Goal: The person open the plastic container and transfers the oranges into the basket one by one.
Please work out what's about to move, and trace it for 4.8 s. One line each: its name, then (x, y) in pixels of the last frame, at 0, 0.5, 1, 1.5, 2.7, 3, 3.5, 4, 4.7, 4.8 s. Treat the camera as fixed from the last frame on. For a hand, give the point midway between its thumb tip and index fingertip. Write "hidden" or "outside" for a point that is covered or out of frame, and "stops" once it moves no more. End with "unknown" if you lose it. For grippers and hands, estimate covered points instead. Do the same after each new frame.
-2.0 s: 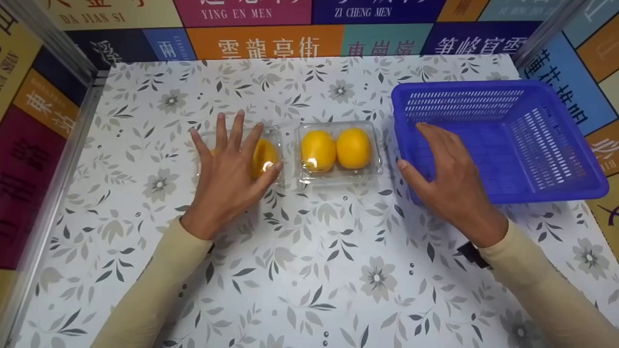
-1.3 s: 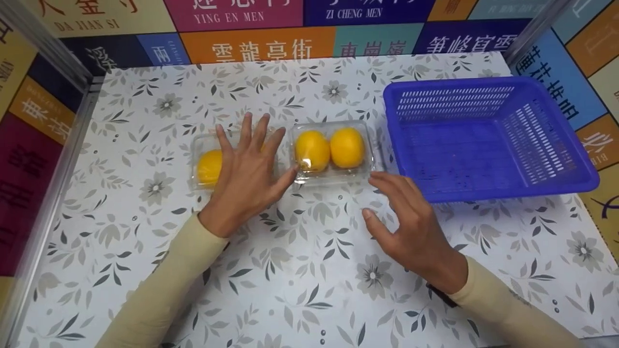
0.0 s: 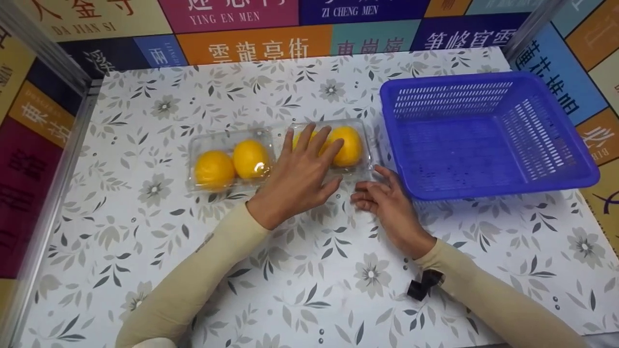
left hand: (345, 155) (363, 159) (377, 167) (373, 162) (373, 165) (374, 166) (379, 160) (379, 161) (381, 151) (377, 152)

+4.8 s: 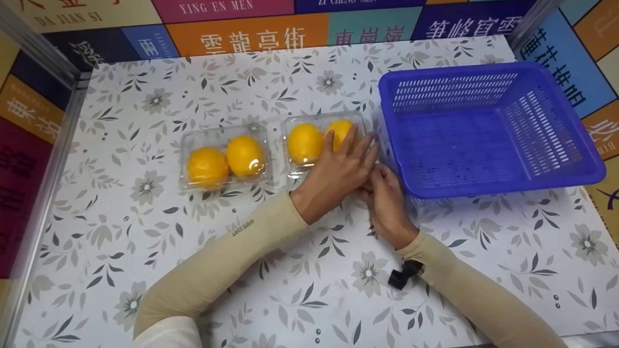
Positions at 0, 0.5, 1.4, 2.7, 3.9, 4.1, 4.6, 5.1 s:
left hand: (375, 148) (360, 153) (326, 153) (312, 152) (307, 158) (304, 157) stops
right hand: (371, 161) (370, 165) (369, 165) (370, 166) (359, 166) (355, 167) (335, 175) (316, 177)

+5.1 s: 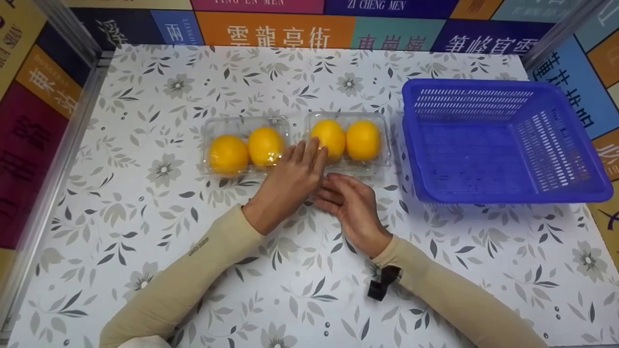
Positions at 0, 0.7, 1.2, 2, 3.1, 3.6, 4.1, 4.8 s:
clear plastic clamshell container: (347, 143) (348, 143) (348, 143) (348, 142) (349, 141) (351, 141) (351, 138) (350, 131)
left hand: (325, 150) (324, 150) (324, 151) (323, 153) (329, 152) (333, 138) (320, 106) (317, 77)
right hand: (335, 174) (327, 171) (326, 171) stops

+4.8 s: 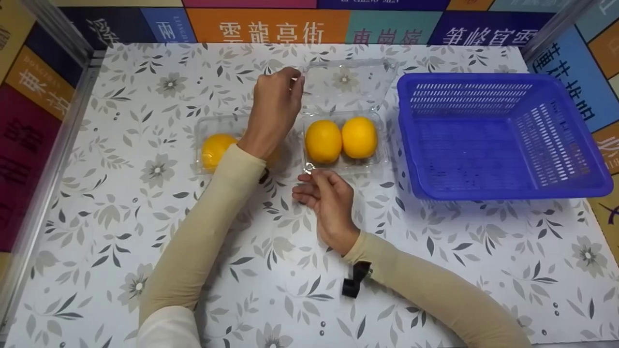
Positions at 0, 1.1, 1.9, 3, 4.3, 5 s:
left hand: (309, 73) (315, 106) (313, 122) (308, 135) (308, 141) (309, 142)
right hand: (316, 169) (316, 169) (319, 169) (322, 189) (390, 147) (384, 132)

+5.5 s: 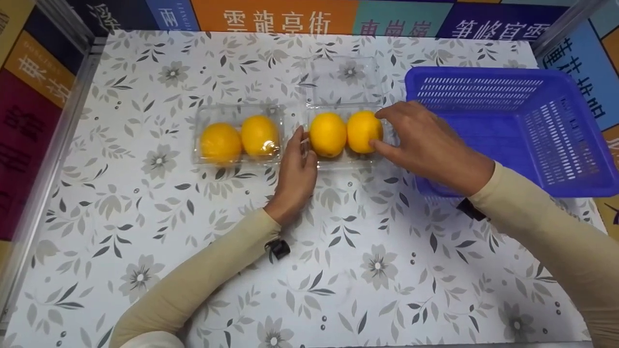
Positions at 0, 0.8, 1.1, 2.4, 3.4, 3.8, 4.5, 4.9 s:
orange: (365, 131) (364, 131) (363, 132) (364, 133) (372, 116) (416, 101) (497, 108) (509, 119)
right hand: (380, 128) (370, 122) (367, 128) (368, 132) (379, 113) (421, 96) (504, 102) (514, 113)

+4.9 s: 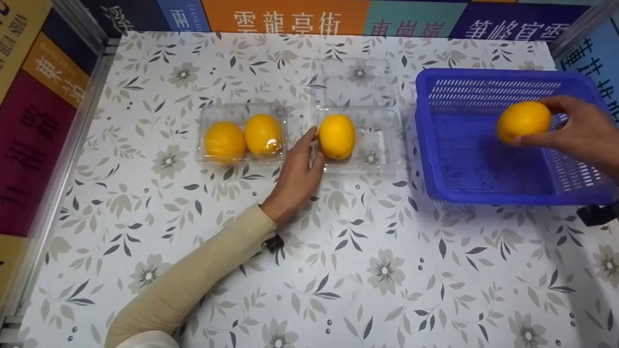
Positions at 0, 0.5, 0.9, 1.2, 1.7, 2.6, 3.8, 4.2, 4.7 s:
orange: (524, 123) (533, 129) (539, 133) stops
right hand: (530, 117) (537, 126) (544, 125) (549, 127) (550, 129) (541, 118) (446, 106) (417, 110) (392, 116)

